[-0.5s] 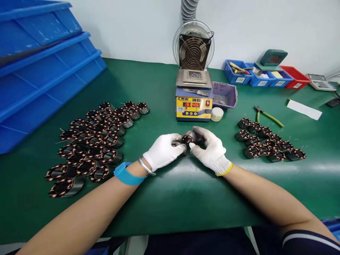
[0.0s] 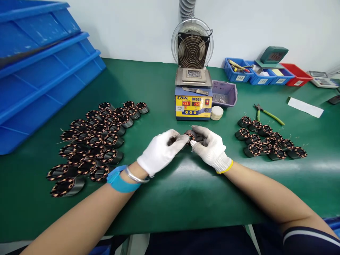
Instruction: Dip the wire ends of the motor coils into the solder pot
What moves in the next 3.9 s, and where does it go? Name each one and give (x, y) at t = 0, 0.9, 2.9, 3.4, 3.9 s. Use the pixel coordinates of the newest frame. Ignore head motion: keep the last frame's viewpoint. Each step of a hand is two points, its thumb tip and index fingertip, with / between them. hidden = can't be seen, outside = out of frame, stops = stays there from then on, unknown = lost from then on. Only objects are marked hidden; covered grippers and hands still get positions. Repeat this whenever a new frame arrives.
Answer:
black motor coil with copper windings: (191, 137) (190, 137) hidden (179, 126) (208, 62)
left hand: (181, 136)/(178, 140) (186, 146)/(181, 152) (187, 134)/(185, 126) (177, 135)/(178, 120) (188, 136)/(180, 119)

